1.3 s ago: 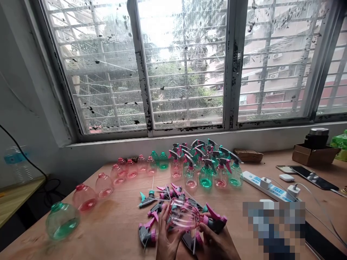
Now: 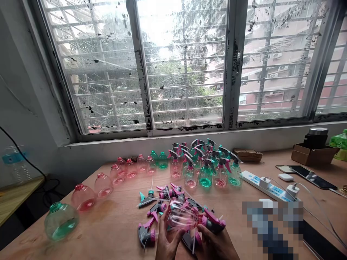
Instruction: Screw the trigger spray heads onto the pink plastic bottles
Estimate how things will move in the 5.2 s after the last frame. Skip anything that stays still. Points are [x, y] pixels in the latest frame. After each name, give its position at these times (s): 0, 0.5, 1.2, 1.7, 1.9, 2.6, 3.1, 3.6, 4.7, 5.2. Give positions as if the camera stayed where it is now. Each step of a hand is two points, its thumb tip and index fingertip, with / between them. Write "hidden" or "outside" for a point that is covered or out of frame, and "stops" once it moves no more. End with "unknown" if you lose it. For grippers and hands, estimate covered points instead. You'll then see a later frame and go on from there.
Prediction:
right hand: [200, 223]/[198, 213] [200, 223]/[197, 217] [200, 222]/[200, 222] [200, 225]/[199, 221] [198, 226]/[198, 219] [199, 223]/[198, 226] [198, 225]/[197, 223] [199, 223]/[198, 220] stops

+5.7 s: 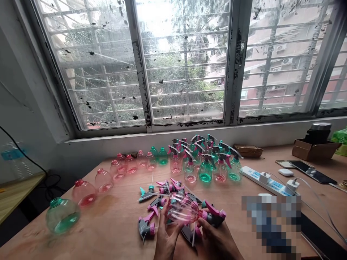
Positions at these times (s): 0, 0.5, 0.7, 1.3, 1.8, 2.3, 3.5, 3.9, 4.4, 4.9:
clear pink plastic bottle: [183, 209] [184, 208] [181, 211] [183, 211] [185, 217] [185, 217] [187, 217] [186, 215] [185, 217] [187, 218]
pink and grey trigger spray head: [214, 216] [216, 214] [213, 218] [215, 218] [219, 212] [219, 214] [218, 214] [217, 209] stops
left hand: [181, 221]/[169, 201] [179, 219]/[170, 201] [182, 220]/[167, 200] [177, 218]/[169, 205] [184, 231]/[169, 200] [188, 232]/[170, 199] [187, 231]/[170, 199] [185, 231]/[169, 202] stops
right hand: [200, 217]/[198, 214] [201, 215]/[199, 219] [198, 219]/[199, 214] [199, 220]/[203, 216] [205, 214]/[207, 215] [207, 216]/[208, 221] [205, 215]/[204, 214] stops

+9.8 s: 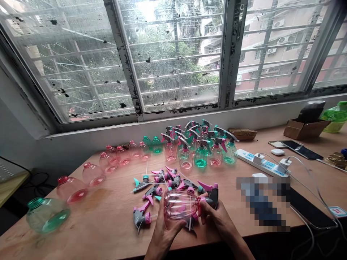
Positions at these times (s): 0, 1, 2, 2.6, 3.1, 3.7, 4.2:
clear pink plastic bottle: [181, 205] [183, 206] [182, 203] [182, 206] [181, 207] [186, 208] [184, 165]
pink and grey trigger spray head: [211, 195] [211, 194] [211, 194] [212, 195] [211, 198] [210, 191] [196, 155]
left hand: [181, 217]/[165, 190] [181, 218]/[165, 189] [181, 217]/[165, 191] [179, 221]/[163, 190] [177, 219]/[163, 190] [191, 222]/[182, 205] [190, 189]/[181, 172]
right hand: [200, 200]/[200, 202] [201, 198]/[201, 202] [201, 198]/[201, 208] [200, 199]/[200, 207] [199, 202]/[198, 205] [203, 195]/[203, 213] [190, 162]/[193, 158]

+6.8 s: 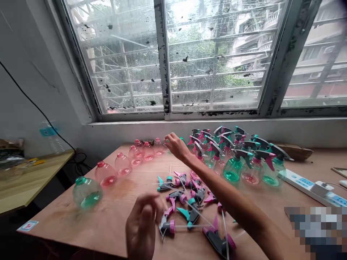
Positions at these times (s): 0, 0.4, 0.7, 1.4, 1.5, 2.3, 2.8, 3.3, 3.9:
clear pink plastic bottle: [170, 147] [200, 209] [193, 207] [197, 206] [198, 206] [203, 208] [210, 213] [217, 221] [216, 222]
pink and grey trigger spray head: hidden hidden [215, 195] [221, 193] [222, 193] [266, 216] [268, 224] [262, 238] [257, 239]
right hand: [165, 144]/[165, 141] [226, 209]/[225, 194] [231, 219]/[222, 211] [222, 204]/[214, 198] [223, 204]/[214, 196] [261, 220]/[264, 209] [257, 226]/[255, 214] [245, 234]/[241, 220] [243, 230]/[240, 226]

